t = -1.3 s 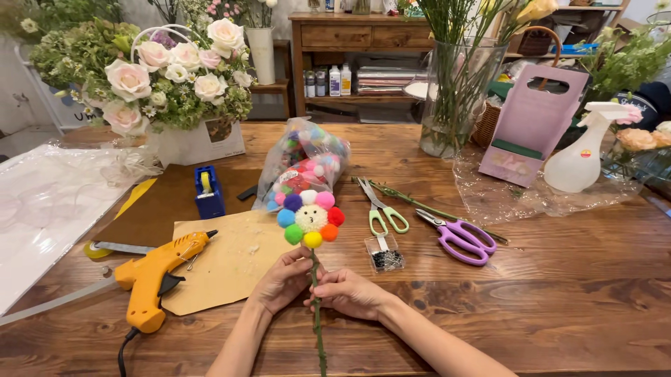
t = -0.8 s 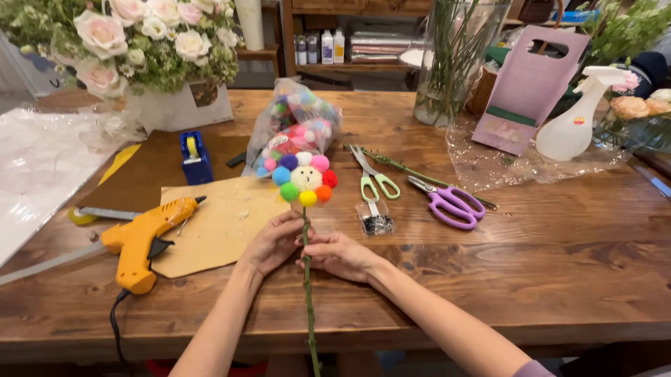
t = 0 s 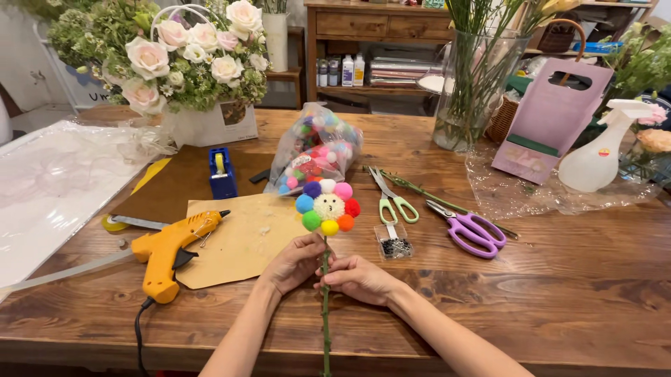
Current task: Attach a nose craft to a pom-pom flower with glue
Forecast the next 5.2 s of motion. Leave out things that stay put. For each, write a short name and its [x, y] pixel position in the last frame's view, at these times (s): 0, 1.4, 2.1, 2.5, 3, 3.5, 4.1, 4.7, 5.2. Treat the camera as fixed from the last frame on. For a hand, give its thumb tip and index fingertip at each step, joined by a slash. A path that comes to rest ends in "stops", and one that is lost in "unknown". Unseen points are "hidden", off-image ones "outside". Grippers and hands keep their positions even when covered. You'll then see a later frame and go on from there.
right hand: [323, 280]/[319, 273] [350, 223]/[346, 221] [355, 221]/[349, 224] [354, 221]/[348, 222] [356, 219]/[350, 222] [356, 230]/[348, 229] [356, 225]/[349, 224] [352, 234]/[345, 234] [347, 243]/[343, 251]

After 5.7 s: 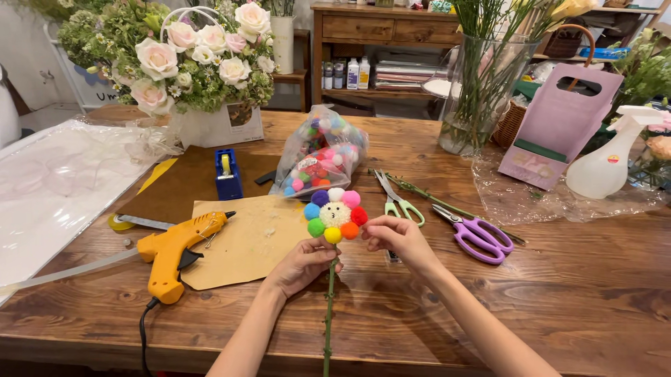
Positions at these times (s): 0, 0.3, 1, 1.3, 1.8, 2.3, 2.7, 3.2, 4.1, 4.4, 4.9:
right hand: [369, 229]/[363, 227] [361, 231]/[356, 230] [360, 231]/[355, 233] [359, 231]/[354, 233] [359, 229]/[357, 231] [344, 255]/[340, 221] [370, 221]/[363, 228] [361, 222]/[363, 231] [355, 226]/[358, 237] [364, 214]/[361, 229] [347, 253]/[354, 195]

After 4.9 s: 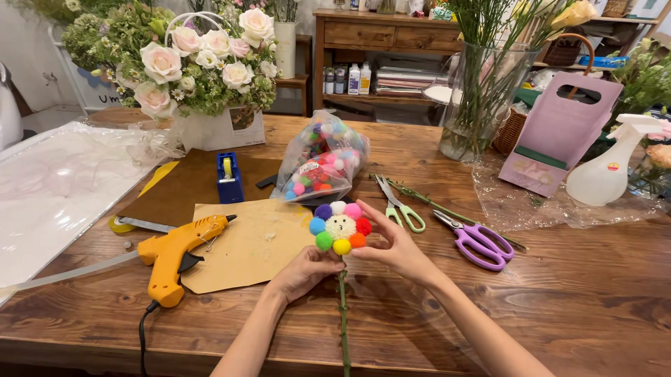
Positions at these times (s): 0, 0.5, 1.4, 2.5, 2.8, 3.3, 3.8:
rainbow pom-pom flower on a green stem: [341, 229] [353, 228] [375, 229] [449, 216] [454, 237] [449, 237] [446, 228]
left hand: [344, 268]/[340, 259] [355, 268]/[355, 260] [354, 203]/[351, 211] [408, 254]/[403, 230] [384, 242]/[386, 236] [415, 247]/[413, 240] [400, 267]/[404, 252]
right hand: [349, 257]/[356, 200] [351, 260]/[345, 249] [367, 255]/[365, 236] [443, 238]/[445, 241] [453, 259]/[453, 259] [451, 259]/[452, 257] [451, 249]/[452, 245]

